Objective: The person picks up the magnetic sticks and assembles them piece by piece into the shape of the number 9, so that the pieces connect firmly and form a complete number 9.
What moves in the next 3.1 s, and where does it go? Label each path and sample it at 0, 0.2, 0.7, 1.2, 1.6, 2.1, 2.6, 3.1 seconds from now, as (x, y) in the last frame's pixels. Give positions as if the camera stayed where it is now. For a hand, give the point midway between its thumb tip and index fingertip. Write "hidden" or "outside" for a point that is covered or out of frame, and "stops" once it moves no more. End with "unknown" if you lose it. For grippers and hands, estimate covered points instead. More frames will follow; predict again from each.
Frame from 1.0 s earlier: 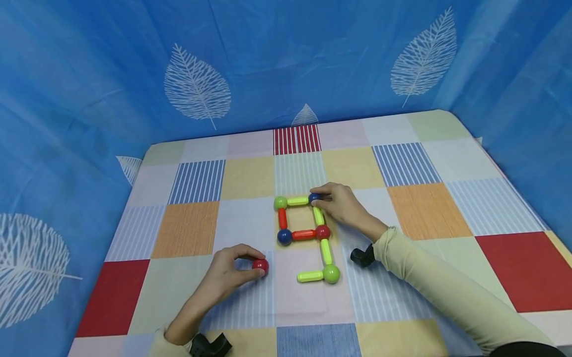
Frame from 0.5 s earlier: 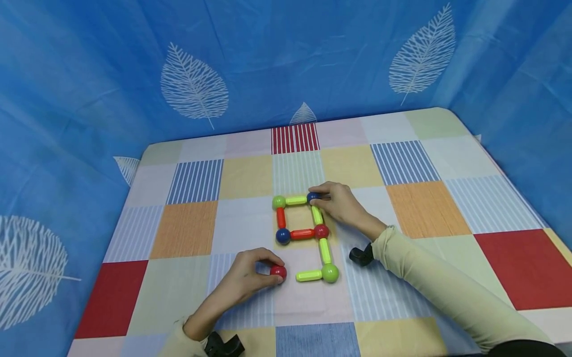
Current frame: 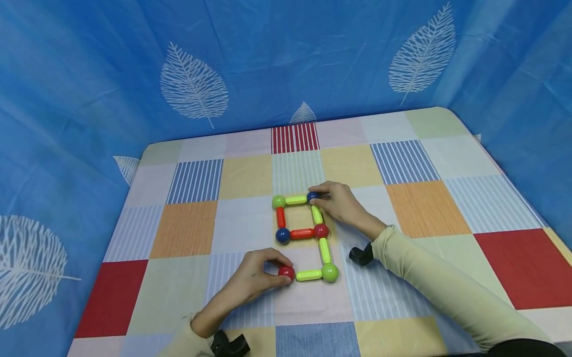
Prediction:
right hand: (312, 196) (312, 196) (305, 214) (304, 283) stops

